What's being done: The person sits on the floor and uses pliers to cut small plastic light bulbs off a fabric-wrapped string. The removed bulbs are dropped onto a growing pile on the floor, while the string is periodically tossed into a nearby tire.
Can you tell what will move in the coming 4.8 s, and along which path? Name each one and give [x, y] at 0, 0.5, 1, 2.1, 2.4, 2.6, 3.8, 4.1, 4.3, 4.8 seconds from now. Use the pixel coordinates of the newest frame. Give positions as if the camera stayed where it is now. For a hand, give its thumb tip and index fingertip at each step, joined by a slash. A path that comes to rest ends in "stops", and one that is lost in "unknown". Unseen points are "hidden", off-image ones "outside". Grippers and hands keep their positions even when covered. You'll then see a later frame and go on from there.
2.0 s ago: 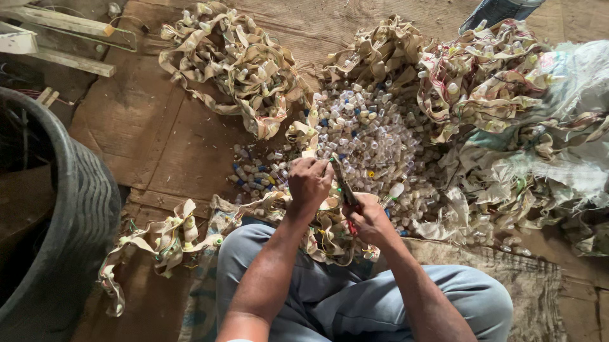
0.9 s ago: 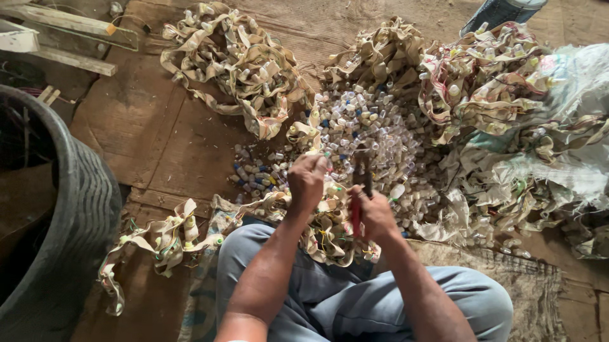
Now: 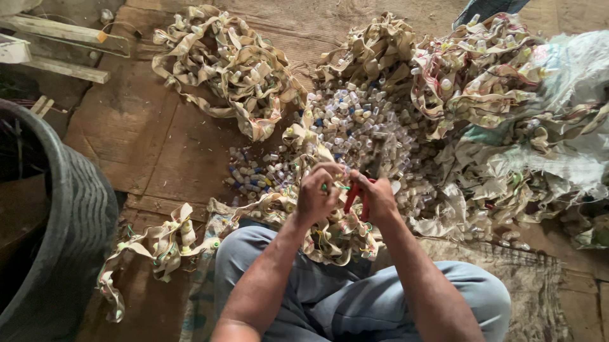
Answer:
red-handled pliers: [366, 182] [363, 181] [399, 170] [428, 161] [437, 178] [440, 178] [388, 170] [375, 160] [365, 181] [400, 182]
fabric-wrapped light string: [325, 166] [329, 181] [355, 185] [313, 189] [324, 186] [330, 191] [302, 197] [339, 163] [348, 164] [321, 174]
left hand: [333, 181]/[333, 186] [362, 217]/[356, 214] [334, 240]/[322, 183] [164, 205]/[160, 199] [284, 182]/[275, 176] [276, 179]/[276, 174] [182, 176]/[164, 164] [356, 166]/[363, 178] [344, 176]/[346, 172] [317, 169]/[313, 168]
right hand: [355, 174]/[359, 174] [350, 184]/[350, 180] [391, 160]/[387, 167] [419, 153]/[413, 150] [448, 148]/[437, 139] [454, 155]/[445, 148] [393, 150]/[385, 152] [361, 171]/[357, 173] [354, 173]/[355, 183] [414, 170]/[401, 177]

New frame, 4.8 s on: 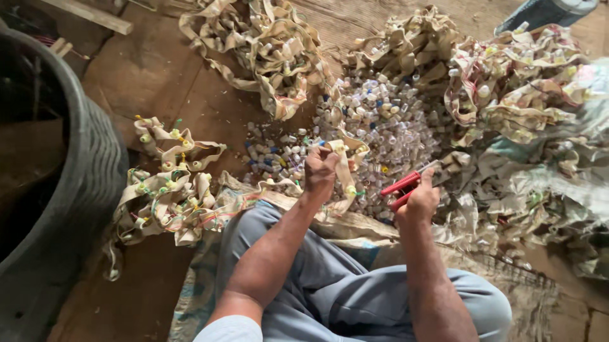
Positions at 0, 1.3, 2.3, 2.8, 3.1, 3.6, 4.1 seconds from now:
red-handled pliers: [419, 180] [386, 185] [396, 174] [379, 175] [365, 185] [361, 184] [360, 188]
fabric-wrapped light string: [341, 160] [354, 152] [361, 159] [346, 155] [343, 155] stops
left hand: [337, 155]/[333, 153] [350, 153]/[345, 156] [366, 175]/[365, 172] [340, 149]/[340, 153] [335, 148]/[336, 154] [336, 150]/[335, 156] [331, 152]/[326, 160]
right hand: [435, 169]/[420, 175] [369, 199]/[386, 176] [383, 172]/[383, 171] [373, 187]/[372, 185] [363, 206]/[363, 186] [360, 206]/[365, 180] [359, 208]/[364, 181]

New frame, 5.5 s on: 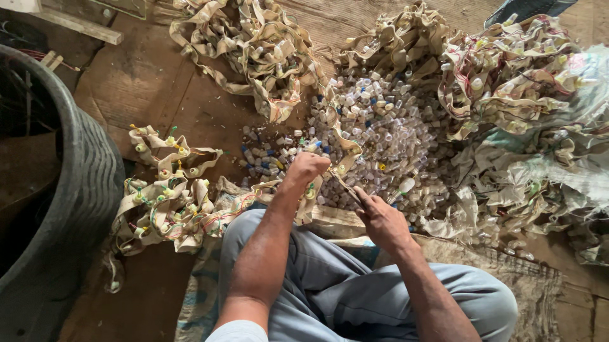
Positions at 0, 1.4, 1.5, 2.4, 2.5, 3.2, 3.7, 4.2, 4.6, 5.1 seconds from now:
red-handled pliers: [351, 192] [386, 185] [388, 185] [394, 175] [395, 174] [373, 186] [374, 184] [377, 192] [359, 193] [359, 188]
fabric-wrapped light string: [335, 166] [360, 177] [365, 179] [360, 168] [362, 167] [339, 154] [333, 146] [327, 140] stops
left hand: [324, 165]/[317, 169] [354, 198]/[342, 197] [354, 204]/[344, 201] [367, 179]/[358, 156] [368, 178]/[360, 157] [349, 162]/[340, 143] [340, 156]/[334, 139] [335, 152]/[329, 134] [333, 152]/[327, 132] [331, 158]/[334, 135]
right hand: [357, 212]/[358, 186] [373, 178]/[372, 184] [375, 181]/[374, 187] [375, 177]/[380, 172] [376, 179]/[377, 177] [364, 186]/[364, 187] [368, 185]/[363, 186] [375, 202]/[365, 188] [360, 217]/[357, 207] [367, 210]/[365, 203]

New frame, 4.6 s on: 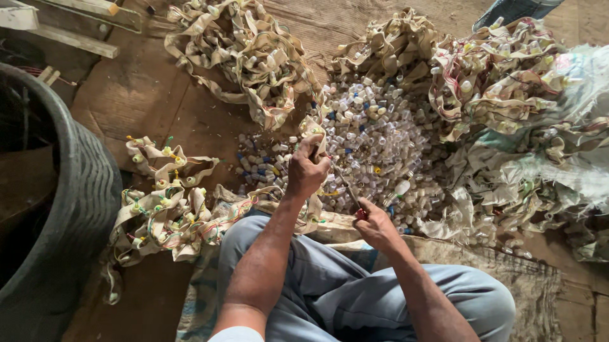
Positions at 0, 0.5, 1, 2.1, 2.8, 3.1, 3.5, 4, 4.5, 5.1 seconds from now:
red-handled pliers: [354, 197] [354, 192] [356, 193] [386, 178] [378, 172] [383, 171] [386, 171] [371, 185] [352, 193] [351, 191]
fabric-wrapped light string: [318, 143] [322, 144] [324, 143] [349, 165] [346, 177] [343, 171] [349, 167] [328, 156] [316, 148] [325, 152]
left hand: [326, 157]/[320, 138] [325, 164]/[327, 141] [325, 164]/[328, 140] [344, 179]/[350, 178] [354, 174]/[355, 182] [355, 178]/[354, 181] [354, 177]/[354, 172] [340, 166]/[336, 164] [329, 157]/[327, 155] [331, 165]/[328, 159]
right hand: [357, 220]/[353, 211] [363, 214]/[361, 206] [357, 208]/[369, 198] [367, 184]/[377, 176] [361, 184]/[366, 179] [366, 179]/[373, 173] [368, 178]/[376, 173] [365, 184]/[365, 188] [349, 206]/[347, 201] [351, 207]/[349, 186]

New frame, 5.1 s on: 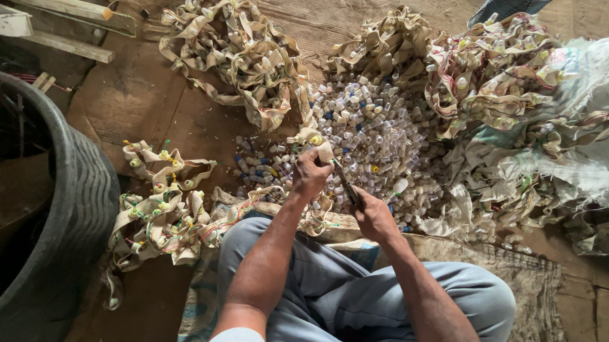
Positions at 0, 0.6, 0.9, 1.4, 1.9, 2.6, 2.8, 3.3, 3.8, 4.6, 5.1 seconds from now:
red-handled pliers: [350, 191] [349, 193] [351, 199] [348, 197] [348, 200] [363, 198] [361, 197] [364, 190] [364, 194] [368, 179] [349, 170]
fabric-wrapped light string: [324, 152] [326, 155] [323, 152] [330, 155] [332, 160] [317, 150] [317, 151] [326, 154] [326, 154] [320, 149] [313, 142]
left hand: [330, 165]/[327, 159] [327, 168]/[329, 162] [336, 165]/[334, 160] [332, 166]/[326, 156] [329, 173]/[327, 167] [325, 154]/[329, 161] [325, 156]/[323, 167] [337, 168]/[329, 172] [335, 165]/[330, 168] [325, 159]/[317, 152] [313, 155]/[317, 142]
right hand: [350, 206]/[348, 186] [346, 205]/[347, 208] [338, 201]/[343, 215] [351, 209]/[346, 199] [356, 217]/[348, 204] [354, 192]/[356, 204] [352, 195]/[352, 203] [359, 194]/[349, 193] [356, 195]/[353, 194] [357, 201]/[349, 192] [365, 193]/[367, 182]

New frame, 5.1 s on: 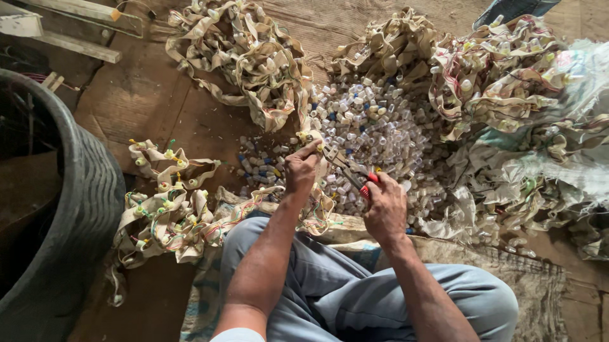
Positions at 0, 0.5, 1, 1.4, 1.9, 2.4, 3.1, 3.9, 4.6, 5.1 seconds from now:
red-handled pliers: [350, 171] [355, 174] [350, 176] [348, 184] [347, 185] [346, 181] [374, 168] [350, 183] [368, 175] [373, 165]
fabric-wrapped light string: [314, 143] [313, 143] [313, 143] [314, 143] [314, 144] [315, 145] [348, 177] [322, 160] [328, 160] [343, 172]
left hand: [315, 156]/[319, 142] [322, 155]/[322, 147] [319, 147]/[319, 153] [321, 147]/[319, 157] [319, 153]/[317, 142] [315, 157]/[305, 135] [347, 204]/[349, 165] [324, 162]/[324, 161] [333, 169]/[332, 169] [348, 175]/[349, 177]
right hand: [366, 194]/[369, 183] [376, 195]/[373, 180] [371, 199]/[369, 185] [362, 203]/[359, 193] [350, 198]/[354, 200] [343, 200]/[342, 207] [358, 184]/[364, 173] [349, 186]/[347, 184] [349, 192]/[354, 181] [356, 181]/[360, 177]

